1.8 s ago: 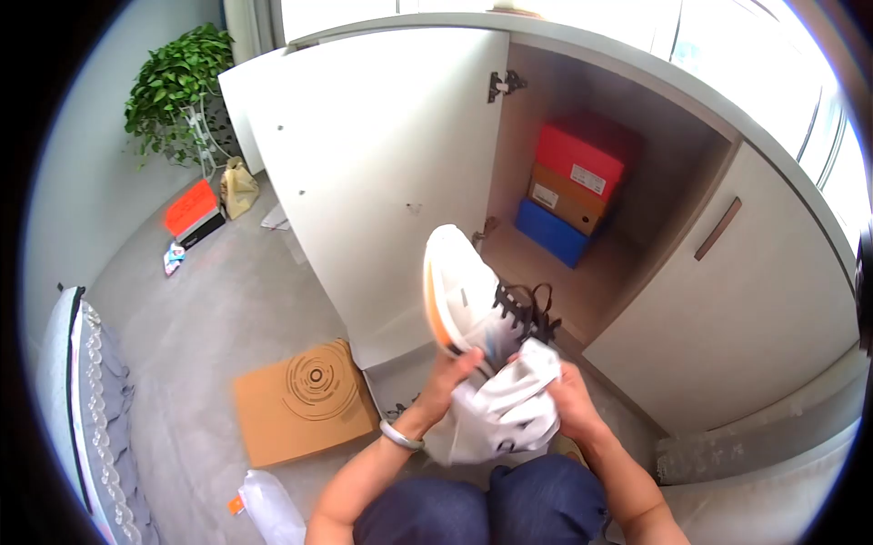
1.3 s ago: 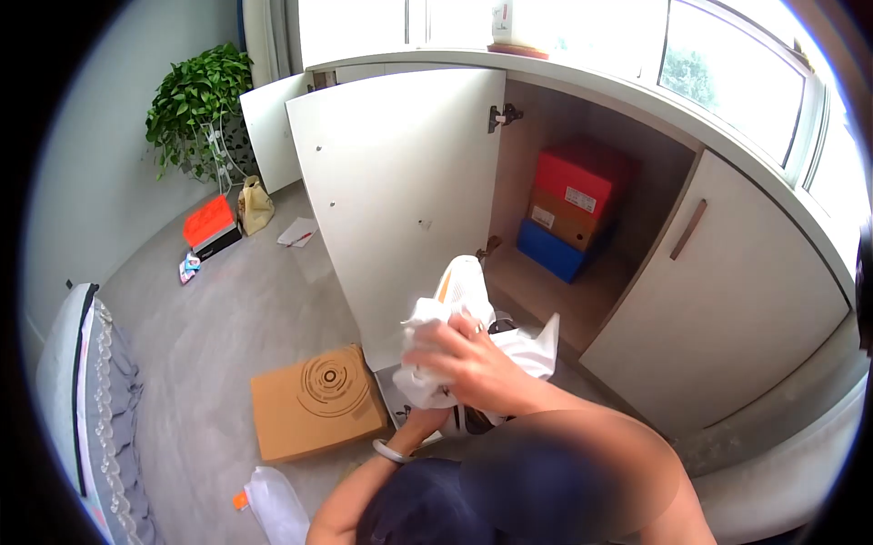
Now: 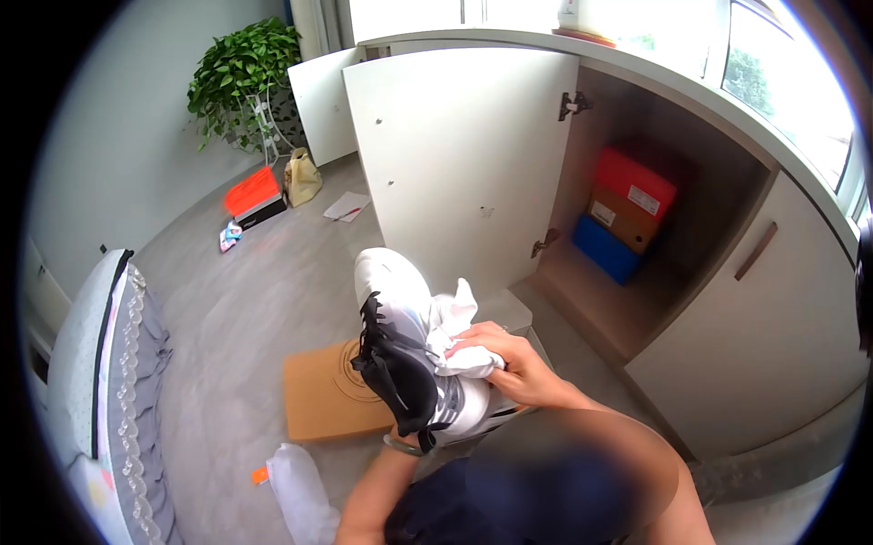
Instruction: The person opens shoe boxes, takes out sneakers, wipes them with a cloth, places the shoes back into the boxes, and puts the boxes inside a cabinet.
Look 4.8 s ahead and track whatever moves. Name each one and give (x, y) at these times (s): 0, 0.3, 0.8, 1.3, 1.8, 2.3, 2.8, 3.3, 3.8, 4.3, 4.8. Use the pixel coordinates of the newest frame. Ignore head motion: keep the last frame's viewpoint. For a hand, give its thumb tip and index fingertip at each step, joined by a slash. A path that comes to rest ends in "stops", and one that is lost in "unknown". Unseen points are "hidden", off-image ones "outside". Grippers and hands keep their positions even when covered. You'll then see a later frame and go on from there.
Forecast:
white and grey sneaker with black laces: (413, 343) (400, 346) (380, 341) (354, 341) (347, 341) (513, 304) (503, 348) (476, 343) (475, 330) (515, 332) (489, 361)
white cloth with black letters: (457, 338) (463, 333) (467, 328) (465, 365) (455, 387) (493, 376) (581, 349) (614, 395) (582, 392) stops
left hand: (379, 358)/(415, 331) (395, 351)/(411, 324) (341, 356)/(371, 321) (321, 372)/(337, 339) (336, 365)/(333, 347) (506, 371)/(483, 324) (494, 397)/(480, 344) (436, 338)/(468, 332) (454, 345)/(462, 335) (432, 326)/(427, 306) (457, 369)/(440, 357)
right hand: (475, 368)/(452, 354) (479, 370)/(457, 350) (472, 359)/(455, 330) (466, 368)/(461, 345) (456, 376)/(456, 361) (506, 348)/(504, 322) (602, 304)/(597, 302) (619, 378)/(628, 367) (514, 400)/(504, 376) (552, 369)/(559, 323) (534, 365)/(516, 332)

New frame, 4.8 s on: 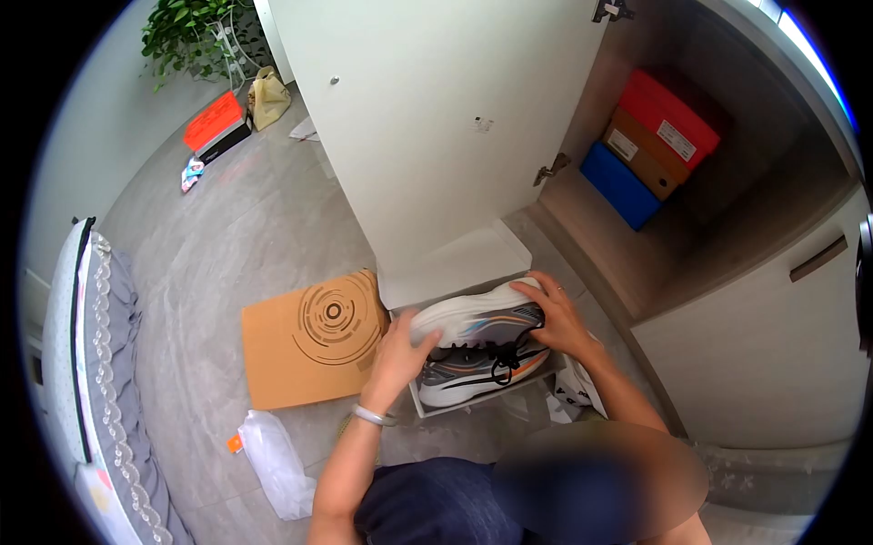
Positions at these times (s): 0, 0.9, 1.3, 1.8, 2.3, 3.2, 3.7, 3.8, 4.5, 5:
white and grey sneaker with black laces: (477, 319) (469, 318) (470, 316) (478, 314) (465, 335) (523, 364) (523, 364) (523, 364) hidden hidden
pale green QMK shoe box: (467, 324) (467, 324) (467, 324) (467, 324) (473, 331) (518, 355) (531, 358) (532, 357) (534, 354) (503, 334)
left hand: (437, 331)/(417, 312) (456, 357)/(456, 326) (461, 364)/(461, 330) (482, 353)/(483, 312) (499, 333)/(532, 308) (437, 324)/(414, 303) (451, 320)/(463, 314) (461, 322)/(467, 314) (457, 345)/(460, 306) (448, 346)/(422, 319)
right hand: (533, 327)/(515, 286) (515, 332)/(517, 299) (510, 342)/(519, 308) (546, 319)/(554, 303) (548, 351)/(551, 355) (586, 397)/(589, 397) (589, 399)/(592, 399) (589, 397)/(592, 398) (585, 373)/(591, 363) (562, 373)/(570, 355)

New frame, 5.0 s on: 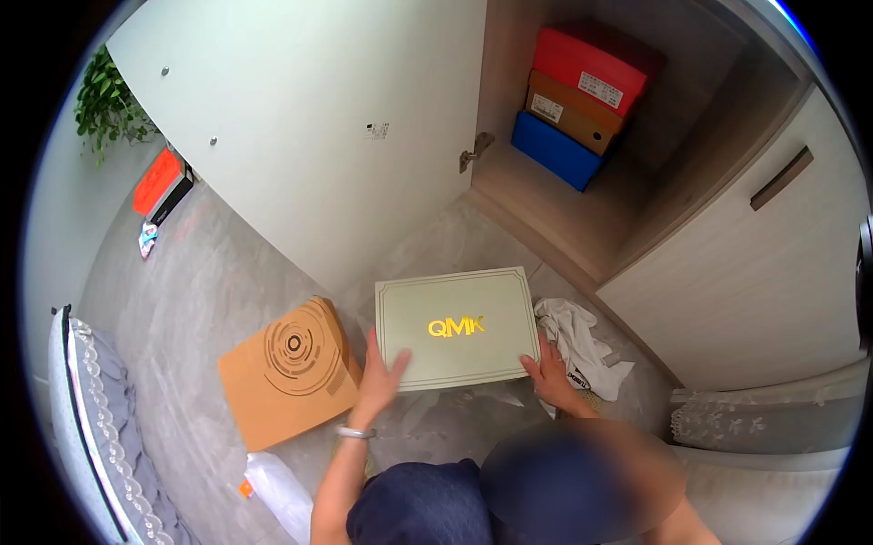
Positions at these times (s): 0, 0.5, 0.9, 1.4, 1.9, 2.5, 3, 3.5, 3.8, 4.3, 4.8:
white cloth with black letters: (582, 349) (568, 346) (497, 283) (451, 288) (404, 328) (463, 322) (508, 309) (552, 343) (555, 331) stops
pale green QMK shoe box: (456, 330) (456, 331) (464, 330) (458, 312) (456, 294) (462, 297) (457, 298) (459, 297) (459, 297) (463, 311) (479, 314)
left hand: (404, 353)/(376, 332) (427, 372)/(394, 334) (456, 393)/(414, 341) (444, 382)/(402, 345) (426, 364)/(420, 351) (423, 360)/(406, 348) (422, 359)/(405, 348) (424, 360)/(404, 347) (415, 359)/(401, 349) (417, 365)/(404, 348) (369, 374)/(370, 324)
right hand: (528, 355)/(535, 333) (565, 346)/(570, 329) (521, 307)/(510, 283) (473, 309)/(451, 289) (430, 354)/(400, 340) (469, 356)/(448, 333) (529, 339)/(512, 315) (571, 333)/(579, 311) (534, 287)/(540, 283) (541, 317)/(539, 322) (555, 338)/(535, 335)

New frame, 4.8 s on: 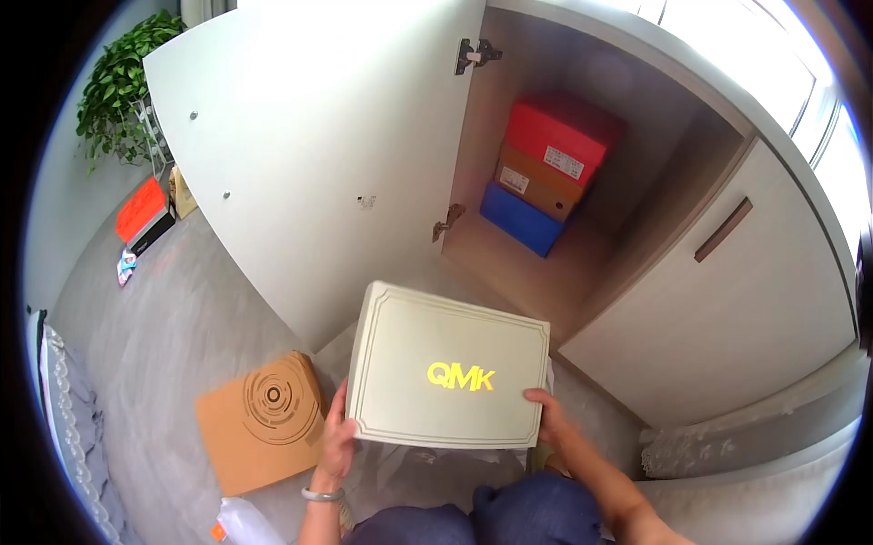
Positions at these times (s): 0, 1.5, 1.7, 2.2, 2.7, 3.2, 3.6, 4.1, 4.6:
pale green QMK shoe box: (453, 371) (571, 102) stops
brown cardboard shoe box with circle print: (262, 422) (262, 422) (262, 422) (279, 424) (279, 428) (289, 440) (373, 415) (384, 372) (382, 359)
left hand: (355, 423)/(352, 379) (328, 406)/(347, 384) (284, 423)/(283, 407) (230, 450)/(222, 445) (230, 451)/(221, 440) (238, 452)/(233, 443) (320, 443)/(308, 421) (287, 379)/(286, 354) (309, 404)/(291, 380)
right hand: (521, 391)/(503, 389) (600, 136)/(604, 136) (530, 194)/(529, 168) (361, 410)/(366, 390) (352, 452)/(354, 425) (353, 469)/(344, 450) (441, 404)/(454, 397) (467, 365)/(461, 364) (448, 405)/(456, 390)

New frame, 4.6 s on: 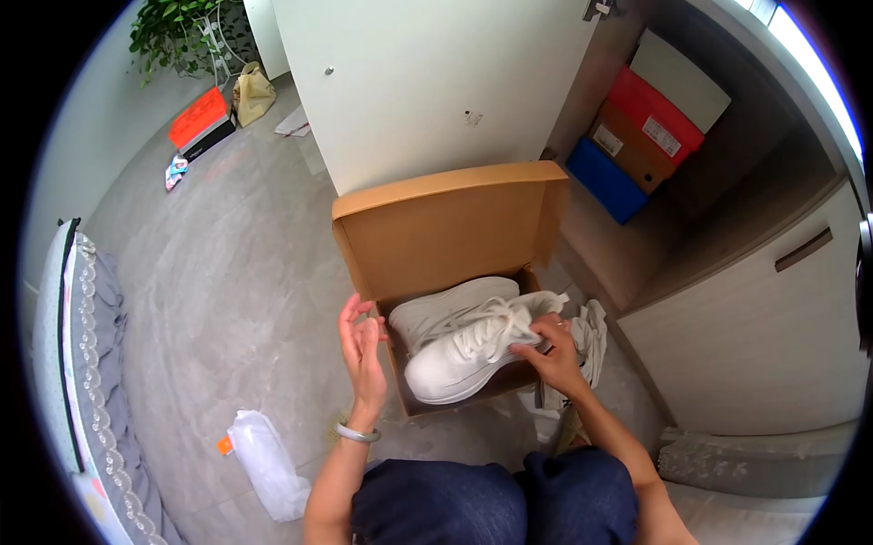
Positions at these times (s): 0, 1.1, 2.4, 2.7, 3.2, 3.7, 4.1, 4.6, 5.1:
white sneaker: (477, 349) (452, 384) (448, 353) (459, 347) (490, 361) (489, 359) (489, 363) (472, 358) (448, 352)
left hand: (369, 322)/(351, 293) (392, 362)/(454, 335) (428, 350)/(460, 337) (444, 361)/(450, 333) (482, 384)/(472, 342) (476, 371)/(449, 328) (483, 376)/(450, 333) (455, 358)/(446, 330) (426, 344)/(438, 332)
right hand: (513, 349)/(525, 335) (482, 451)/(491, 361) (517, 391)/(500, 372) (513, 386)/(499, 371) (491, 405)/(492, 358) (497, 384)/(497, 354) (495, 391)/(488, 357) (505, 391)/(497, 383) (504, 396)/(508, 374)

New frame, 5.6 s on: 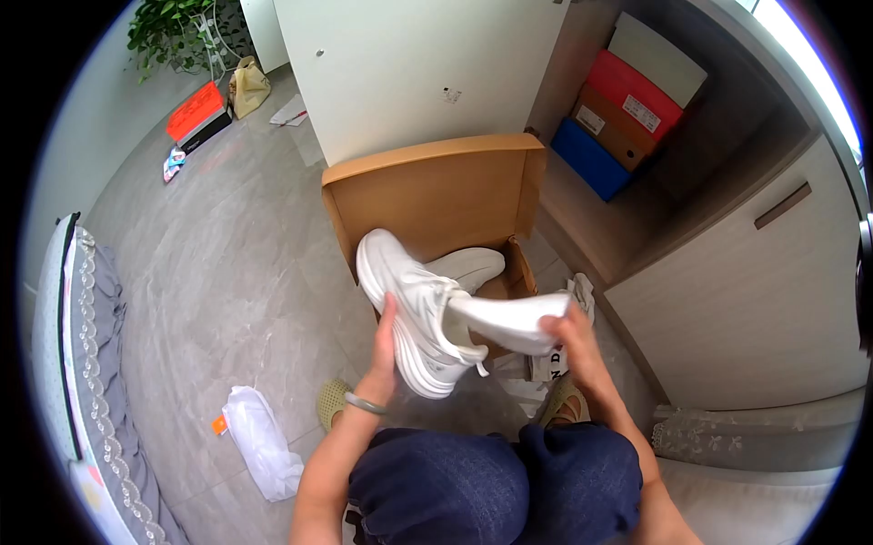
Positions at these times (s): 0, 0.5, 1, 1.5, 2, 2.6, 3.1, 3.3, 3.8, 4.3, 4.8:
white sneaker: (416, 313) (432, 327) (439, 331) (445, 328) (456, 333) (519, 336) (524, 322) (505, 324) (316, 312) (289, 343) (284, 350)
white shoe insert: (511, 322) (545, 289) (531, 287) hidden hidden hidden hidden hidden (487, 331) stops
left hand: (389, 292)/(429, 293) (393, 303)/(456, 312) (403, 303)/(473, 311) (413, 308)/(463, 308) (433, 320)/(467, 322) (459, 323)/(471, 322) (445, 333)/(467, 331) (430, 329)/(452, 321) (268, 349)/(278, 334) (267, 371)/(276, 360) (343, 383)/(345, 377)
right hand: (538, 325)/(536, 311) (563, 295)/(569, 291) (535, 305)/(564, 291) (486, 347)/(481, 325) (476, 370)/(472, 348) (600, 300)/(546, 280) (584, 327)/(565, 277) (568, 332)/(558, 265) (518, 339)/(512, 303) (517, 348)/(505, 333) (433, 327)/(451, 317)

